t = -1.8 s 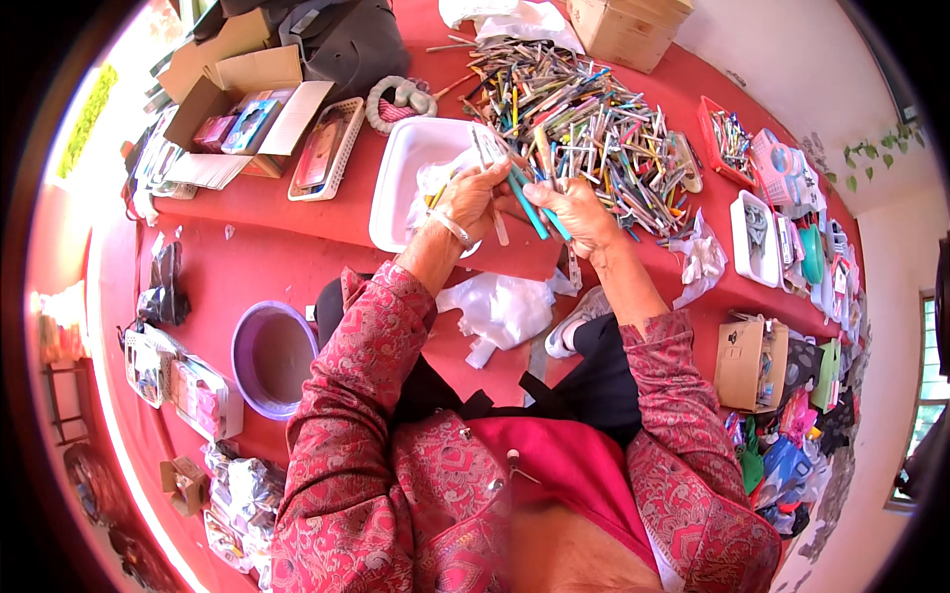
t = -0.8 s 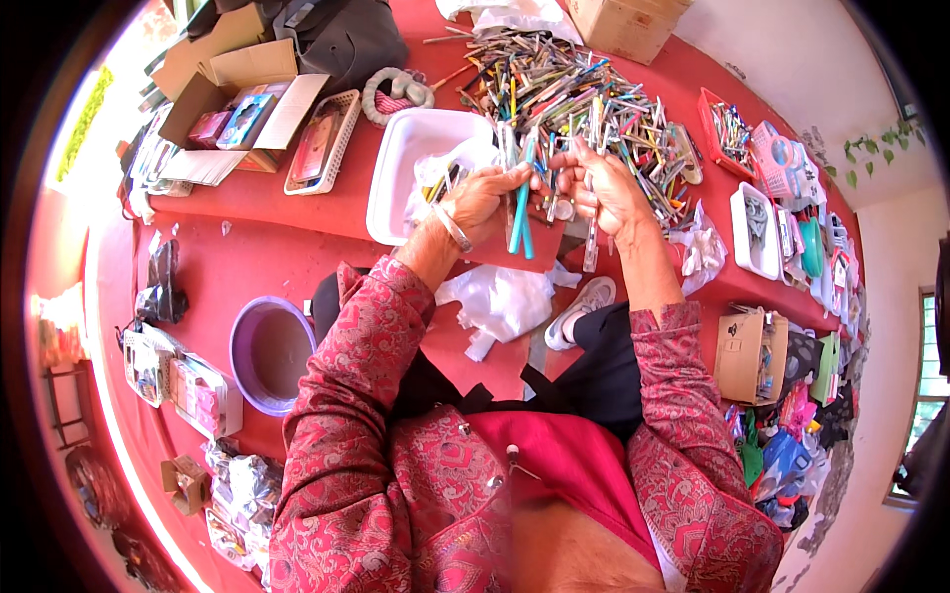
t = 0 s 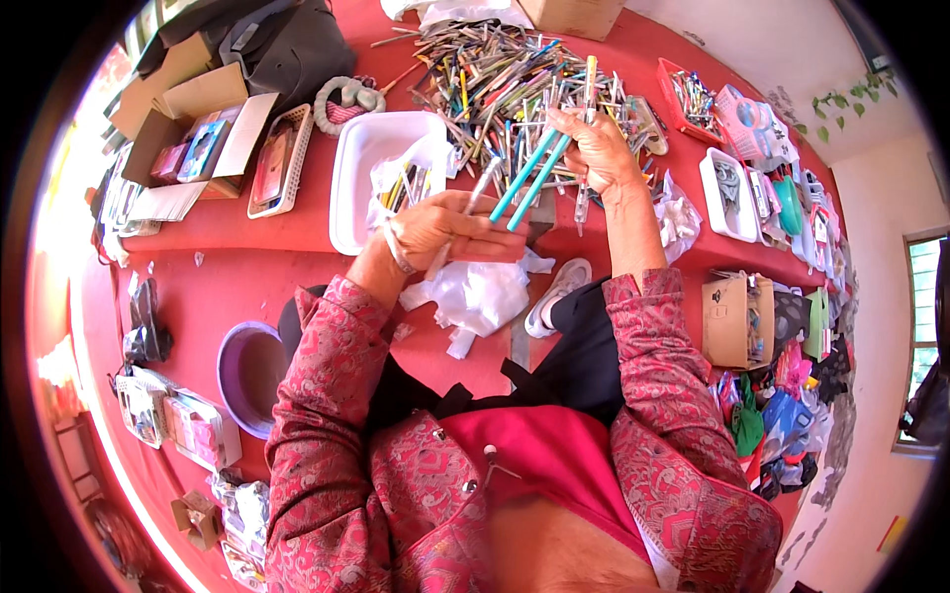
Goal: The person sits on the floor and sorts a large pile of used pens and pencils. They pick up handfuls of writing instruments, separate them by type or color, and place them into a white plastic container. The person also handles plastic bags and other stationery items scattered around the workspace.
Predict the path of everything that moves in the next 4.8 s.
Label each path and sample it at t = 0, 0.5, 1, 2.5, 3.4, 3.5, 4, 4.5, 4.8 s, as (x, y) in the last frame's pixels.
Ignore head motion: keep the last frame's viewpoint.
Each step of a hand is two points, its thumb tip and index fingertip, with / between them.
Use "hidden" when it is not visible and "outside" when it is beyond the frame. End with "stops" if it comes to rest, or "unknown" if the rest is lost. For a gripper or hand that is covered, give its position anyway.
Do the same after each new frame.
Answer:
bundle of assorted pens: (466, 211) (466, 209) (461, 186) (446, 195) (418, 170) (407, 160) (416, 181) (444, 175) (451, 175)
pair of teal pens: (528, 178) (478, 203) (467, 185) (456, 220) (434, 195) (417, 183) (435, 209) (457, 211) (465, 210)
clear and cream pens: (586, 145) (537, 162) (524, 192) (527, 183) hidden hidden hidden hidden hidden
left hand: (494, 218)/(519, 210) (486, 187)/(501, 183) (468, 171)/(481, 163) (464, 166)/(467, 178) (416, 146)/(430, 150) (412, 146)/(425, 145) (419, 141)/(432, 144) (451, 151)/(461, 152) (459, 150)/(470, 151)
right hand: (554, 114)/(553, 124) (512, 124)/(503, 149) (502, 142)/(500, 169) (556, 108)/(523, 130) (431, 216)/(441, 182) (428, 216)/(436, 186) (581, 174)/(579, 177) (548, 177)/(548, 171) (557, 169)/(557, 165)

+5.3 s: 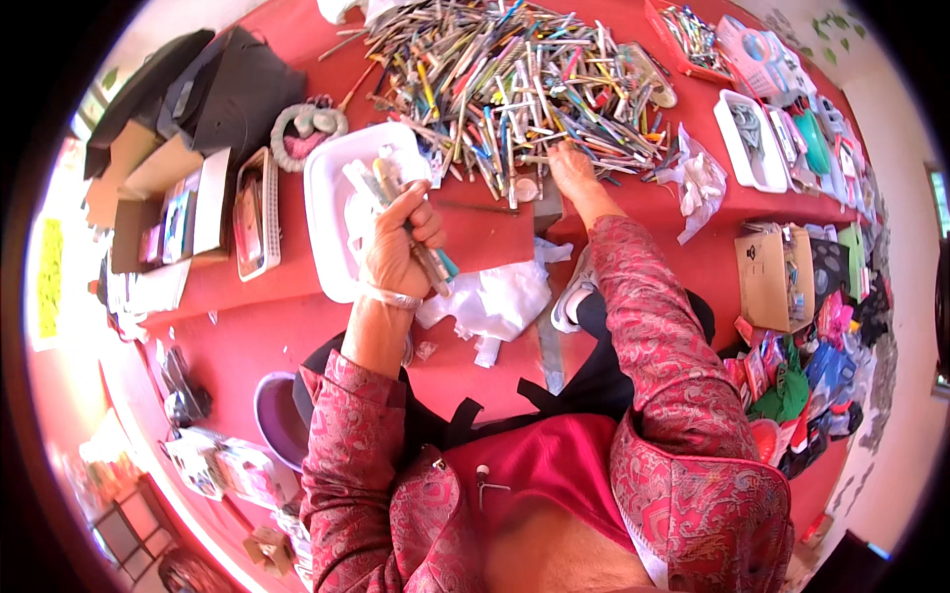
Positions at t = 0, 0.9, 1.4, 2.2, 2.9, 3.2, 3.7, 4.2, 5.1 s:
bundle of assorted pens: (402, 222) (383, 226) (371, 231) (378, 229) (416, 212) (400, 213) (399, 218) (406, 216) (390, 236)
pair of teal pens: (441, 262) (424, 266) (414, 271) (418, 268) hidden hidden hidden hidden hidden
handful of white pens: hidden (510, 134) (491, 128) (525, 65) (406, 104) (452, 114) (449, 205) (469, 205) (400, 216)
left hand: (418, 188)/(425, 187) (395, 192)/(405, 191) (387, 196)/(398, 196) (395, 196)/(403, 195) (416, 187)/(442, 176) (415, 185)/(425, 181) (397, 186)/(427, 177) (403, 183)/(428, 176) (380, 185)/(412, 169)
right hand: (557, 157)/(558, 154) (511, 146)/(514, 143) (502, 137)/(494, 133) (509, 77)/(517, 85) (391, 113)/(414, 121) (428, 108)/(448, 136) (409, 203)/(433, 218) (417, 204)/(463, 228) (408, 222)/(384, 185)

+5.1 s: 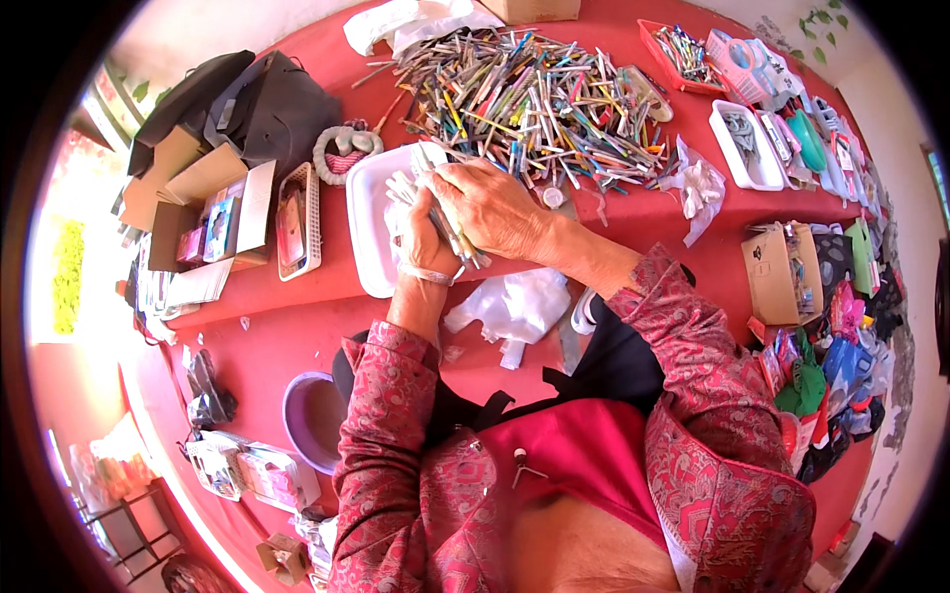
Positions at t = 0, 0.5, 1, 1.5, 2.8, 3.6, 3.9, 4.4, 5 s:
bundle of assorted pens: (435, 219) (459, 225) (457, 229) (419, 215) (421, 212) (449, 195) (441, 195) (445, 208) (460, 207)
handful of white pens: (445, 200) (469, 208) (458, 207) (408, 192) (416, 186) hidden hidden hidden hidden
yellow pen: hidden hidden hidden (490, 124) (552, 122) (492, 139) (483, 167) (487, 179) (469, 189)
left hand: (427, 180)/(452, 170) (470, 208)/(475, 210) (475, 226)/(478, 228) (437, 213)/(429, 219) (442, 204)/(440, 216) (457, 182)/(470, 178) (453, 186)/(463, 183) (443, 178)/(463, 193) (479, 211)/(485, 199)
right hand: (451, 205)/(434, 175) (455, 176)/(444, 185) (420, 193)/(423, 197) (511, 122)/(510, 118) (548, 148)/(560, 143) (481, 181)/(493, 193) (465, 197)/(481, 215) (497, 164)/(483, 148) (498, 140)/(490, 99)

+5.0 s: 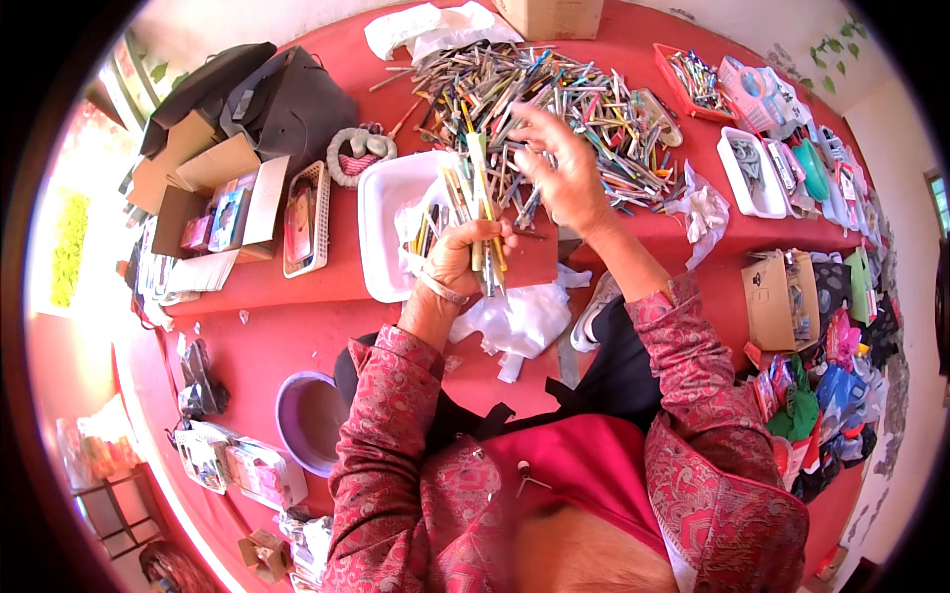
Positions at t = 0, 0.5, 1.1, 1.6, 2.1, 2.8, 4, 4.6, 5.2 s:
bundle of assorted pens: (477, 216) (498, 238) (519, 207) (486, 188) (493, 194) (441, 235) hidden hidden hidden
yellow pen: (487, 200) (515, 229) (530, 238) (494, 213) (509, 207) hidden hidden hidden hidden
translucent plastic bag of pens: (423, 228) (423, 228) (423, 228) (423, 228) (435, 222) (437, 237) (401, 217) (405, 237) (439, 246)
left hand: (496, 222)/(501, 211) (522, 243)/(522, 238) (519, 211)/(541, 230) (467, 199)/(495, 186) (428, 224)/(433, 213) (409, 281)/(409, 284) (363, 249)/(364, 253) (372, 272)/(375, 270) (449, 321)/(466, 259)
right hand: (520, 154)/(515, 114) (498, 165)/(471, 162) (510, 188)/(497, 188) (462, 183)/(468, 141) (465, 187)/(470, 190) (423, 220)/(424, 228) (407, 142)/(410, 141) (424, 181)/(423, 179) (662, 333)/(666, 342)

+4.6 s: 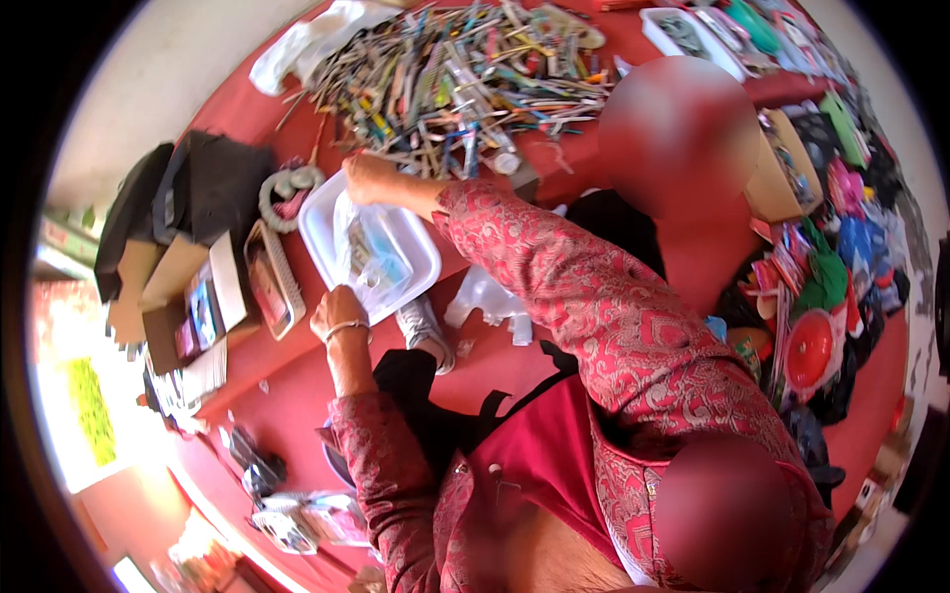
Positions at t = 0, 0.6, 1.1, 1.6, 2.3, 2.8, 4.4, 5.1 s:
translucent plastic bag of pens: (368, 249) (400, 245) stops
left hand: (347, 299)/(350, 294) (433, 318)/(420, 254) (405, 331)/(399, 295) (403, 335)/(397, 315) (396, 333)/(392, 320) (396, 334)/(394, 323) (445, 239)/(435, 234) (452, 289)/(444, 269)
right hand: (362, 189)/(361, 187) (665, 243)/(673, 250) (699, 278)/(693, 279) (676, 249)/(656, 253) (629, 275)/(626, 278) (633, 284)/(637, 285) (704, 217)/(701, 223) (540, 213)/(543, 210)

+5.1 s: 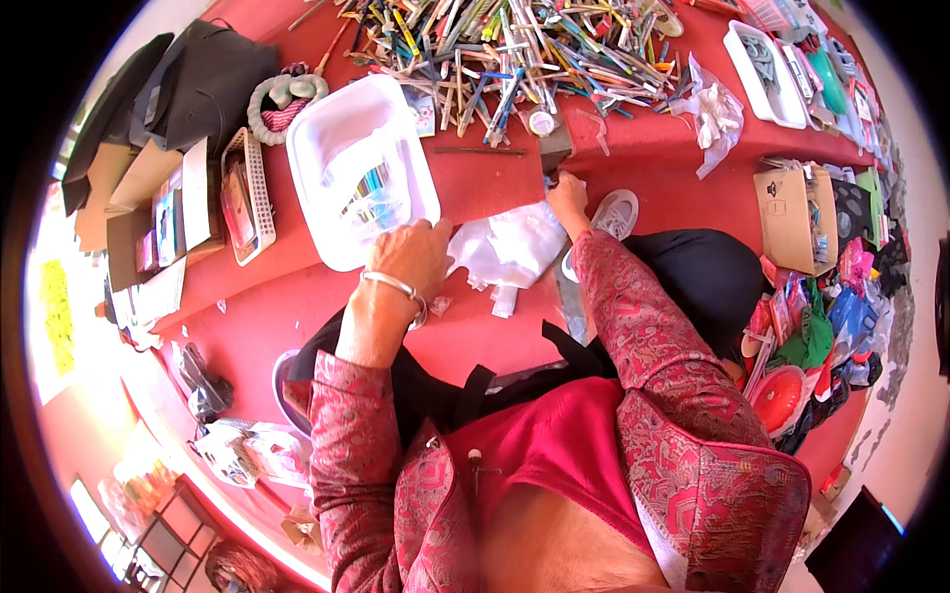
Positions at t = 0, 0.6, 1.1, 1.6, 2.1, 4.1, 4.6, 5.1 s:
glue tube with blue cap: (549, 181) (580, 178) (609, 176) (573, 117) (492, 111) (416, 118) (550, 30) (516, 60)
left hand: (445, 258)/(439, 231) (466, 259)/(466, 230) (479, 235)/(469, 217) (506, 169)/(489, 152) (494, 147)/(539, 172) (436, 131)/(444, 152) (465, 244)/(463, 243) (504, 253)/(504, 253)
right hand: (553, 182)/(557, 178) (542, 195)/(539, 193) (612, 158)/(602, 158) (614, 90)/(587, 74) (512, 120)/(491, 117) (447, 177)/(466, 172) (537, 73)/(546, 87) (530, 69)/(529, 89)

